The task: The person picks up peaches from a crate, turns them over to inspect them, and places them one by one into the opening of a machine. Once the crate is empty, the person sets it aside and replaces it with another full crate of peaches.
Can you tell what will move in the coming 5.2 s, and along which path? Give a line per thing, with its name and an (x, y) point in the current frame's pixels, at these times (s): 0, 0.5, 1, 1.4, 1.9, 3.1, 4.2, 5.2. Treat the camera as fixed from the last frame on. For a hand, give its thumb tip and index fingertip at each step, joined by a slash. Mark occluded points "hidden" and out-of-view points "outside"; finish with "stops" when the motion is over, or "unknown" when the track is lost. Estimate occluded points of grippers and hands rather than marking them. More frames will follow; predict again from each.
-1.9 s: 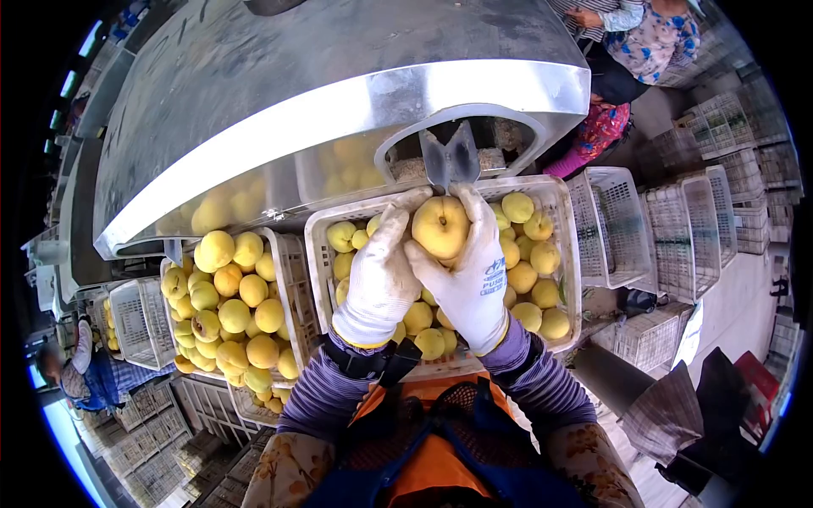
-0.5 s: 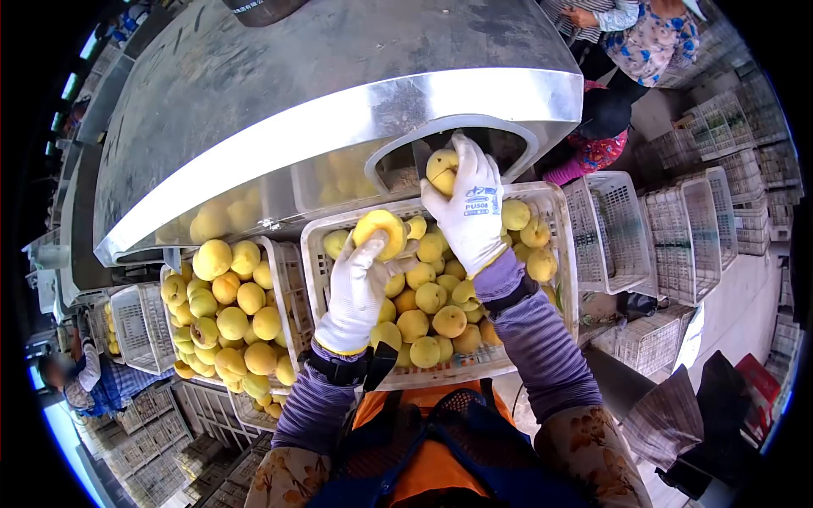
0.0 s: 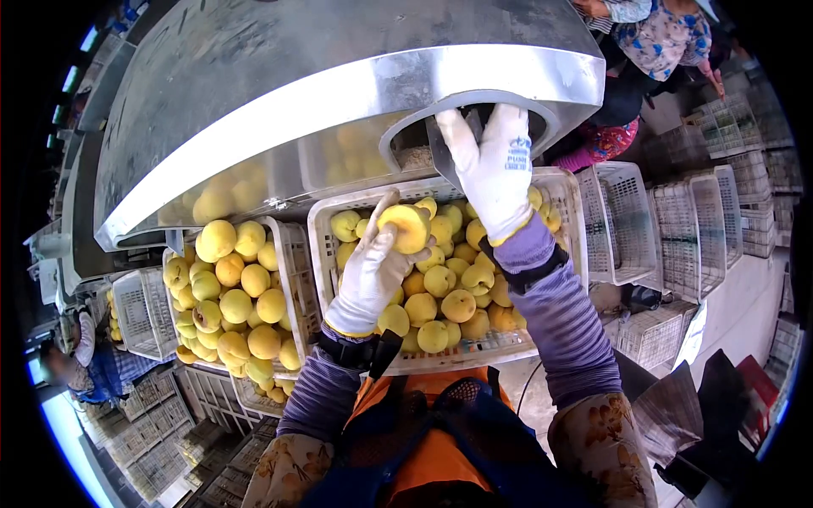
yellow peach: (404, 229) (458, 149) hidden hidden hidden hidden hidden hidden
pale yellow-green peach: (528, 198) (528, 198) (528, 198) (522, 196) (541, 218) hidden hidden hidden
yellow-green peach: hidden hidden hidden (484, 231) (497, 232) (450, 120) hidden hidden
orange-yellow peach: hidden hidden hidden (511, 286) (511, 286) hidden (478, 266) (453, 191)
left hand: (387, 227)/(400, 195) (390, 222)/(408, 187) (402, 236)/(414, 214) (500, 266)/(482, 230) (507, 238)/(486, 218) (403, 254)/(391, 218) (487, 283)/(478, 247) (397, 209)/(413, 189)
right hand: (441, 116)/(479, 89) (445, 153)/(471, 130) (436, 105)/(458, 120) (514, 206)/(538, 187) (525, 231)/(549, 196) (420, 123)/(467, 93) (460, 194)/(498, 147) (426, 203)/(476, 154)

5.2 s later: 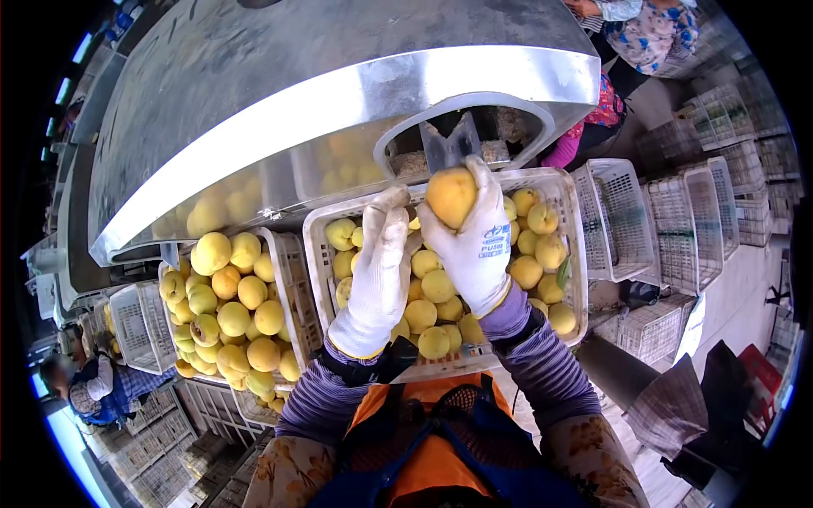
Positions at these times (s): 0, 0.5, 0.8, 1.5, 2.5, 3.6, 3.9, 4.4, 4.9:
yellow peach: hidden (477, 237) (473, 217) (460, 164) hidden hidden hidden hidden hidden
golden yellow peach: hidden hidden (426, 261) (394, 211) (450, 147) hidden hidden hidden hidden
pale yellow peach: hidden hidden hidden hidden hidden (456, 267) (463, 167) hidden hidden
yellow peach with brown streak: hidden hidden hidden hidden hidden (418, 276) (405, 239) (414, 235) (450, 156)
left hand: (395, 217)/(409, 196) (448, 297)/(454, 262) (448, 298)/(450, 267) (357, 208)/(402, 196) (414, 230)/(403, 192) (407, 256)/(431, 249) (379, 219)/(415, 217) (386, 228)/(404, 202) (429, 226)/(418, 189)
right hand: (423, 210)/(473, 158) (463, 167)/(481, 163) (472, 240)/(477, 219) (437, 181)/(482, 135) (432, 155)/(469, 119) (442, 289)/(463, 238) (434, 183)/(483, 142) (419, 135)/(458, 119) (437, 171)/(469, 159)

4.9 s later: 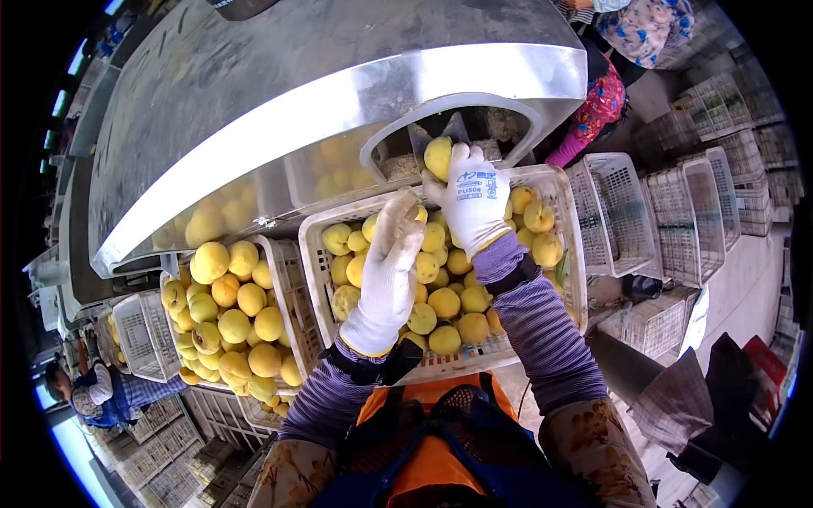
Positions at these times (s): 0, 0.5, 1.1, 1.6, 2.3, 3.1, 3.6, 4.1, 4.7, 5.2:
yellow-green peach: (462, 234) (462, 234) (467, 239) (439, 156) hidden hidden hidden hidden hidden hidden
golden yellow peach: (431, 236) (431, 236) (425, 253) (387, 237) (430, 180) hidden hidden hidden hidden hidden
yellow-green peach: hidden hidden hidden hidden hidden (431, 236) (440, 230) (438, 133) hidden hidden
speckled golden peach: (360, 271) (360, 271) (360, 271) hidden hidden (355, 268) (364, 218) (390, 221) (436, 127) hidden
left hand: (417, 230)/(407, 193) (418, 267)/(412, 238) (426, 257)/(416, 237) (360, 242)/(382, 216) (377, 219)/(386, 187) (375, 274)/(369, 237) (325, 230)/(375, 187) (360, 224)/(400, 202) (373, 236)/(355, 213) (397, 243)/(377, 214)
right hand: (427, 173)/(459, 160) (422, 128)/(444, 124) (458, 260)/(472, 212) (415, 163)/(459, 128) (410, 197)/(462, 149) (416, 240)/(439, 217) (425, 271)/(462, 180) (417, 139)/(458, 109) (411, 133)/(455, 102) (445, 223)/(459, 200)

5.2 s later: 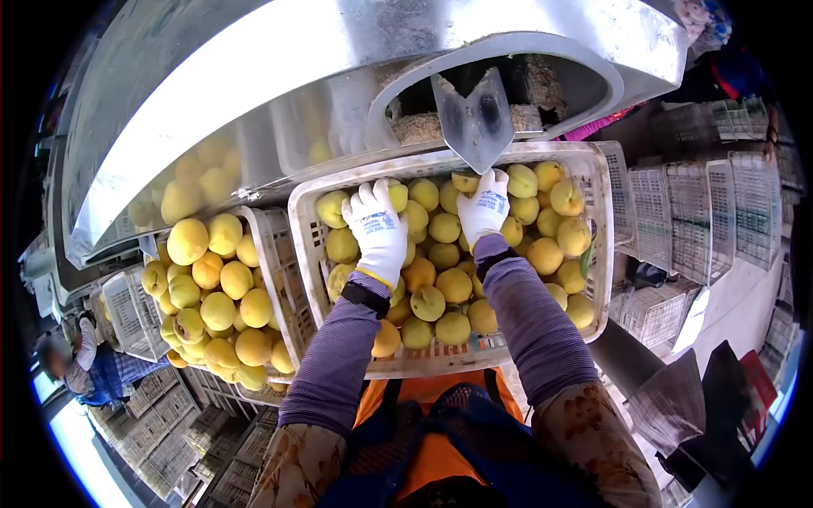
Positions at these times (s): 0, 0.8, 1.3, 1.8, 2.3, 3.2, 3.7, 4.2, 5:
large yellow-green peach: (391, 197) (400, 221) (403, 219) (469, 158) hidden hidden hidden hidden hidden
yellow peach: (467, 182) (487, 124) hidden hidden hidden hidden hidden hidden hidden
yellow-green peach: hidden hidden hidden hidden hidden (504, 173) (493, 70) hidden hidden
yellow peach: (412, 216) hidden hidden hidden (410, 221) (391, 213) (413, 210) (477, 85) hidden
golden yellow peach: hidden hidden hidden hidden hidden hidden hidden (401, 258) (396, 240)
left hand: (405, 215)/(382, 181) (388, 227)/(399, 202) (391, 246)/(388, 185) (372, 232)/(403, 184) (409, 244)/(398, 199) (335, 212)/(406, 166) (353, 192)/(417, 181) (362, 218)/(379, 192) (404, 252)/(396, 215)
right hand: (462, 195)/(479, 170) (460, 136)/(505, 121) (446, 77)/(483, 68) (436, 182)/(509, 113) (467, 155)/(484, 150) (455, 197)/(530, 116) (446, 91)/(514, 50) (435, 82)/(499, 55) (443, 231)/(461, 180)

